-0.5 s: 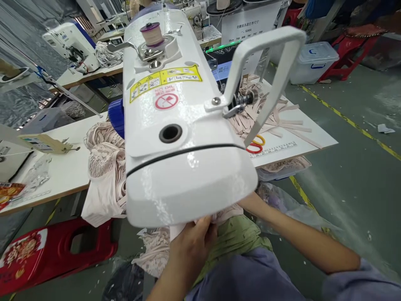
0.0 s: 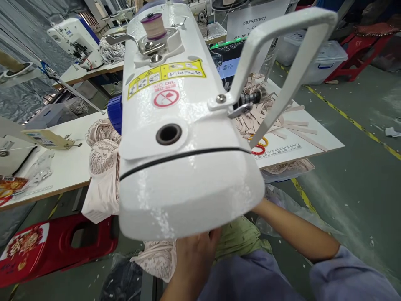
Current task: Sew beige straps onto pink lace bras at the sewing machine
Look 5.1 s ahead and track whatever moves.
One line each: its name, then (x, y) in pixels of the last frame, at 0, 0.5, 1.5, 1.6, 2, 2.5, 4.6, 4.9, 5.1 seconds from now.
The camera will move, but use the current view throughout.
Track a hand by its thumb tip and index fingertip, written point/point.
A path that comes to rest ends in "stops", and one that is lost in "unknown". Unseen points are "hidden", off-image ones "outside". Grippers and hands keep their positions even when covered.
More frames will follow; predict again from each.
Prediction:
red and yellow handled scissors: (258, 145) (258, 145) (258, 145) (258, 145) (258, 145) (258, 145) (282, 127) (275, 223) (250, 235)
pink lace bra: (225, 215) (231, 212) (201, 214) (202, 215) (227, 218) (216, 214) (226, 212) (220, 219) (217, 220)
left hand: (210, 220)/(205, 196) (216, 218)/(208, 195) (216, 222)/(193, 203) (221, 226)/(199, 208) (235, 277)/(241, 251) unknown

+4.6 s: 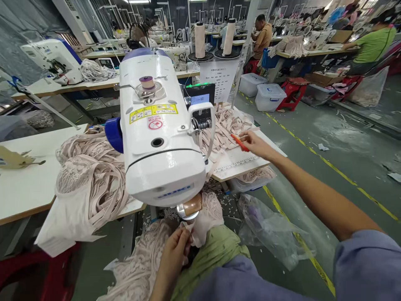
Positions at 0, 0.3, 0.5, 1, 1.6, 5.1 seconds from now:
red and yellow handled scissors: (240, 142) (241, 218) (223, 234) (217, 238) (206, 242) (232, 151)
pink lace bra: (206, 217) (197, 223) (194, 225) (192, 228) (191, 227) (177, 222)
left hand: (189, 228)/(191, 239) (185, 224)/(189, 235) (186, 222)/(189, 235) (186, 231)/(189, 241) (187, 226)/(187, 240) (191, 230)/(187, 207)
right hand: (238, 144)/(237, 141) (246, 219)/(236, 207) (235, 242)/(225, 230) (227, 237)/(215, 232) (217, 243)/(207, 231) (188, 182)/(186, 180)

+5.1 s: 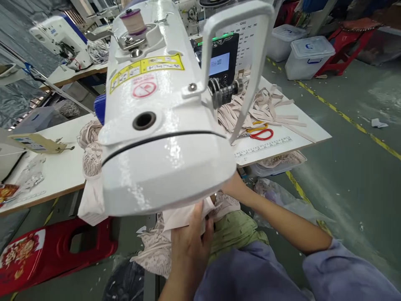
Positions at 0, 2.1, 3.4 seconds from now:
pink lace bra: (191, 213) (218, 207) (213, 209)
bundle of pink lace bras: (154, 249) (172, 236) (171, 236)
left hand: (207, 219)/(202, 197) (152, 266)/(156, 274) unknown
right hand: (202, 170)/(200, 167) (218, 223)/(212, 203) (185, 265)/(177, 249)

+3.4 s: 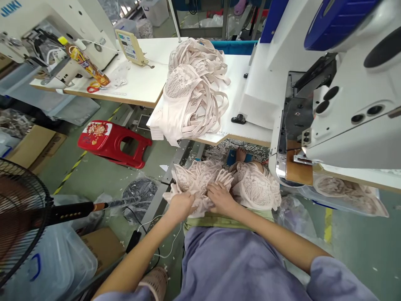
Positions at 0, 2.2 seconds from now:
bundle of pink lace bras: (199, 184) (184, 199)

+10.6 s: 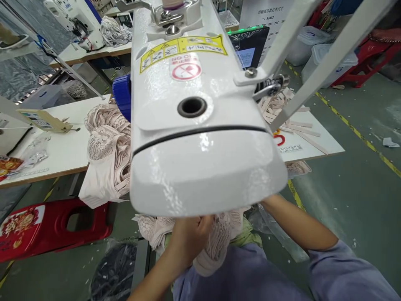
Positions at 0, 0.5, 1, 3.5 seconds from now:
pink lace bra: (219, 238) (218, 241) (220, 221) (219, 220)
left hand: (211, 203)/(217, 195) (209, 203)/(216, 195) (205, 208)/(213, 200) (192, 203)/(195, 194)

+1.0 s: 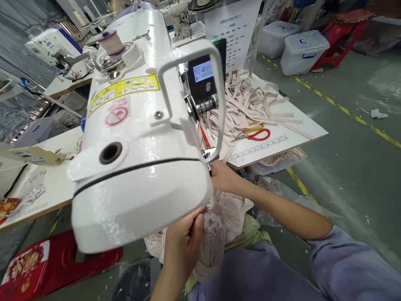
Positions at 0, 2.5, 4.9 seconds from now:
left hand: (201, 216)/(209, 206) (189, 213)/(192, 203) (191, 217)/(195, 212)

